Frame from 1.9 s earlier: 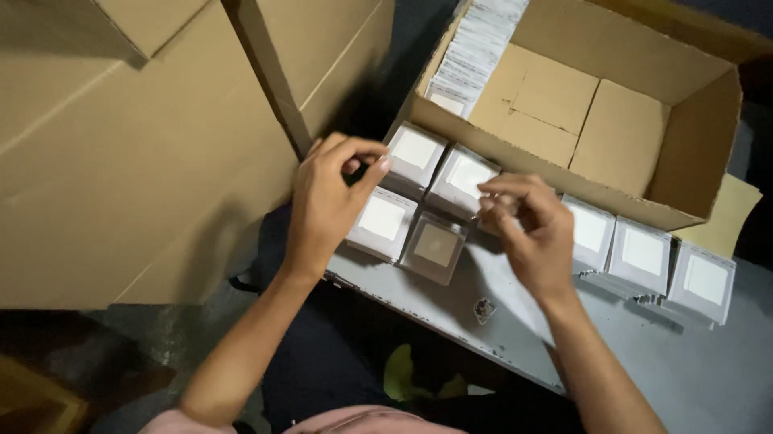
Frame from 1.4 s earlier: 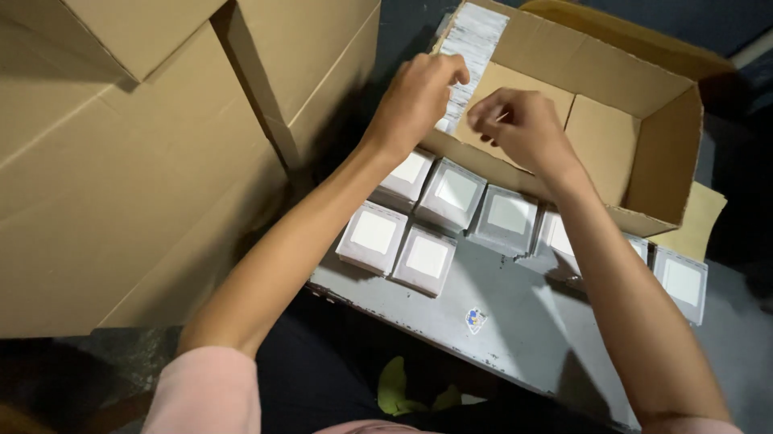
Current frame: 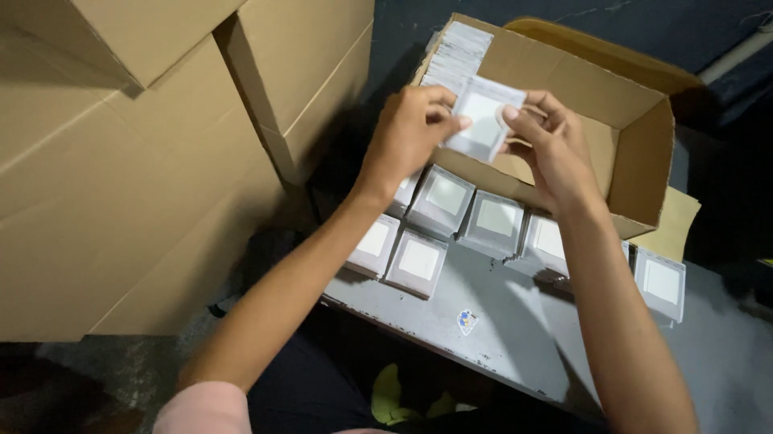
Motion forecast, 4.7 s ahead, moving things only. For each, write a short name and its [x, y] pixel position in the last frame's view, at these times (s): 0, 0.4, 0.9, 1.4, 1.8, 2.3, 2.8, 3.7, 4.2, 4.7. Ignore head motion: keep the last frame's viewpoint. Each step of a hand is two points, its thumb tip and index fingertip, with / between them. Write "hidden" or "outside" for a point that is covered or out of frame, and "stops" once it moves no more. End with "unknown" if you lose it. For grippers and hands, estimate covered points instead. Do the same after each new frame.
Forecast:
white square sachet: [484, 118] [524, 191] [584, 199] [599, 171] [587, 169] [574, 162] [566, 195] [555, 210] [568, 198] [566, 184]
left hand: [468, 126]/[467, 114] [528, 167]/[521, 163] [576, 206]/[563, 188] [578, 193]/[565, 174] [567, 167]/[558, 155] [554, 171]/[542, 148] [556, 175]/[539, 139] [550, 174]/[544, 187] [553, 184]/[545, 172] [553, 182]/[542, 181]
right hand: [499, 109]/[505, 101] [533, 167]/[538, 168] [593, 174]/[595, 176] [608, 171]/[616, 168] [577, 175]/[596, 163] [584, 180]/[569, 175] [566, 193]/[571, 192] [555, 189]/[586, 155] [587, 181]/[601, 174] [571, 188]/[590, 159]

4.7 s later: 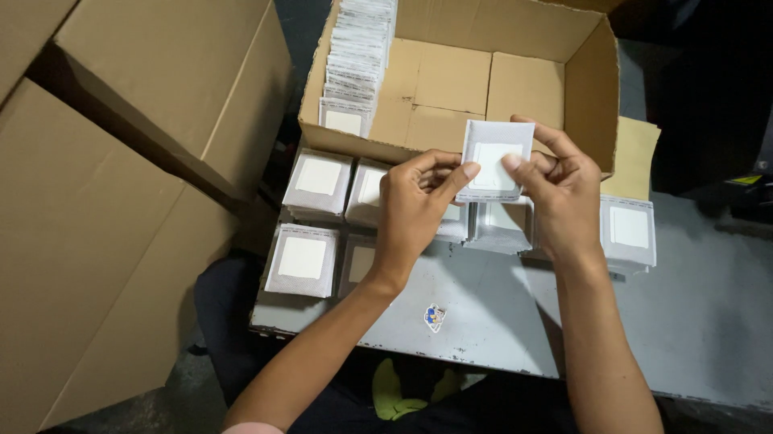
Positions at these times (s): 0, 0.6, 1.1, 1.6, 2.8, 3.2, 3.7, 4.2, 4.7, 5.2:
white square sachet: [496, 162] [502, 172] [490, 166] [476, 163] [298, 257] [300, 259] stops
left hand: [478, 167]/[469, 164] [465, 149]/[467, 139] [466, 161]/[444, 132] [433, 187]/[414, 149] [259, 262]/[237, 242] [259, 260]/[241, 242] [263, 264]/[248, 247] [252, 257]/[239, 246] [289, 173]/[276, 151] [315, 106]/[347, 96]
right hand: [505, 163]/[521, 123] [489, 180]/[515, 172] [506, 166]/[508, 156] [492, 171]/[506, 160] [323, 293]/[302, 266] [323, 292]/[303, 271] [329, 291]/[310, 267] [333, 287]/[316, 269] [386, 218]/[383, 208] [377, 133]/[369, 140]

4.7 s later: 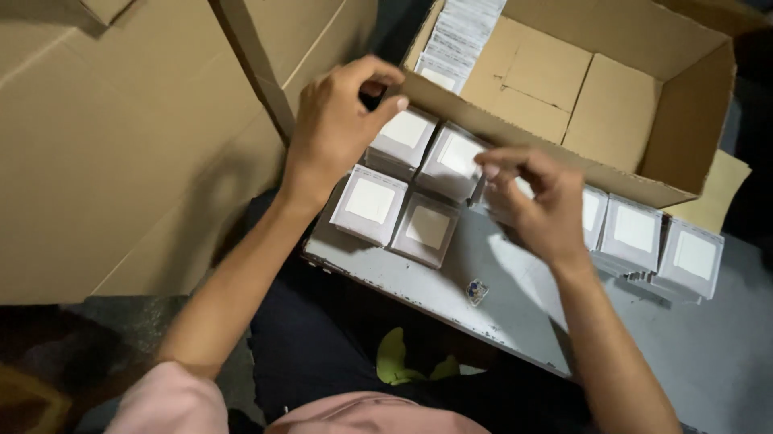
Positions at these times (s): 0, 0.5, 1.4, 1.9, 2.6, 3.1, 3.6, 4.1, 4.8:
white square sachet: [437, 77] [445, 76] [459, 74] [537, 71] [601, 166] [612, 157] [624, 133] [617, 124] [635, 146]
left hand: [404, 103]/[399, 78] [424, 53]/[459, 50] [440, 50]/[468, 50] [526, 62]/[528, 53] [614, 122]/[600, 147] [611, 112]/[602, 126] [608, 132]/[591, 123] [616, 131]/[589, 151] [597, 127]/[604, 143]
right hand: [486, 169]/[482, 160] [484, 91]/[474, 97] [456, 80]/[473, 83] [568, 74]/[580, 72] [653, 136]/[637, 159] [589, 168]/[604, 166] [592, 162]/[597, 169] [656, 142]/[635, 140] [638, 156]/[664, 141]

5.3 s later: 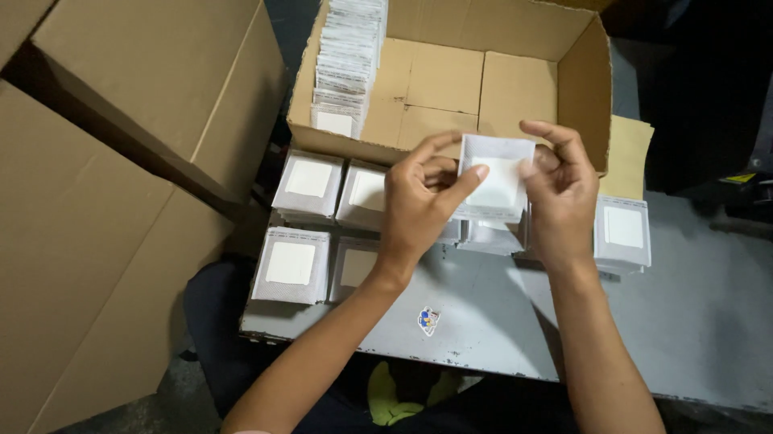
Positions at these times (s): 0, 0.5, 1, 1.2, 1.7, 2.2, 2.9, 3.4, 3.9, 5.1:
white square sachet: [494, 177] [493, 196] [498, 181] [505, 172] [487, 152] [494, 173] [494, 134] [506, 135] [482, 150] [368, 268]
left hand: [487, 172]/[468, 136] [484, 165]/[478, 178] [496, 175]/[478, 158] [499, 186]/[479, 153] [475, 154]/[463, 142] [475, 155]/[458, 124] [479, 164]/[439, 119] [460, 180]/[456, 153] [377, 300]/[376, 288] [353, 325]/[345, 303]
right hand: [530, 163]/[538, 128] [504, 160]/[521, 131] [512, 159]/[540, 125] [515, 158]/[544, 121] [498, 164]/[524, 118] [494, 177]/[510, 173] [491, 175]/[512, 145] [509, 166]/[520, 155] [485, 189]/[493, 168] [371, 293]/[364, 274]

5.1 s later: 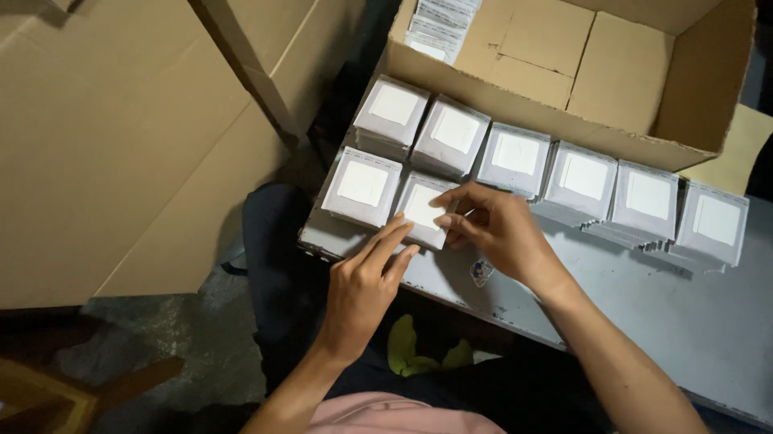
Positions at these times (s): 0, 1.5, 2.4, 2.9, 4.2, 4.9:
white square sachet: [426, 48] [426, 48] [432, 50] [435, 51] [518, 71] [604, 110]
left hand: [420, 247]/[418, 223] [446, 242]/[443, 215] [405, 3]/[443, 6] [407, 23]/[426, 30] [520, 47]/[509, 31] [591, 110]/[575, 106]
right hand: [439, 223]/[435, 205] [461, 202]/[457, 190] [519, 59]/[519, 44] [456, 58]/[457, 73] [539, 45]/[550, 54] [608, 122]/[624, 92]

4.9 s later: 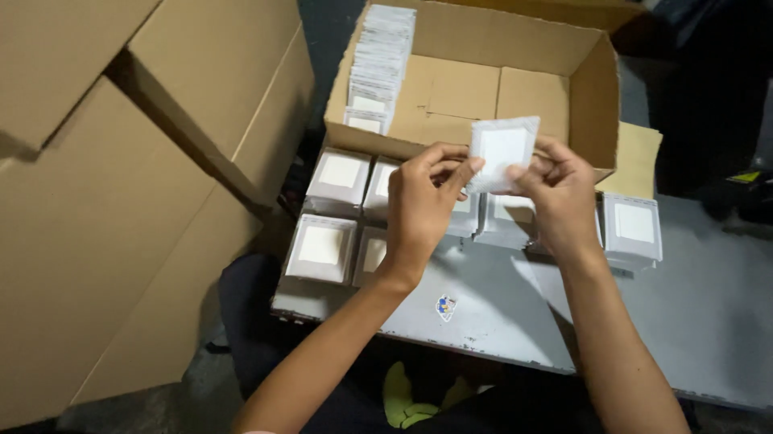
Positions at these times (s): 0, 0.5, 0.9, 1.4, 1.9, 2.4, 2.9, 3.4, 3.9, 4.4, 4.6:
white square sachet: [501, 154] [523, 131] [508, 168] [499, 182] [499, 186] [487, 174] [508, 171] [506, 148] [499, 147] [497, 153] [499, 154]
left hand: [482, 160]/[475, 155] [493, 140]/[492, 136] [475, 148]/[474, 127] [499, 160]/[487, 150] [489, 158]/[482, 166] [476, 148]/[470, 158] [472, 142]/[462, 133] [486, 159]/[468, 129] [485, 160]/[466, 136] [481, 163]/[463, 145] [465, 161]/[454, 155]
right hand: [504, 164]/[513, 138] [528, 145]/[524, 138] [510, 167]/[521, 163] [502, 173]/[517, 138] [520, 156]/[508, 140] [485, 185]/[508, 128] [495, 189]/[508, 167] [486, 178]/[502, 147] [510, 154]/[506, 148] [509, 157]/[518, 151] [515, 161]/[523, 149]

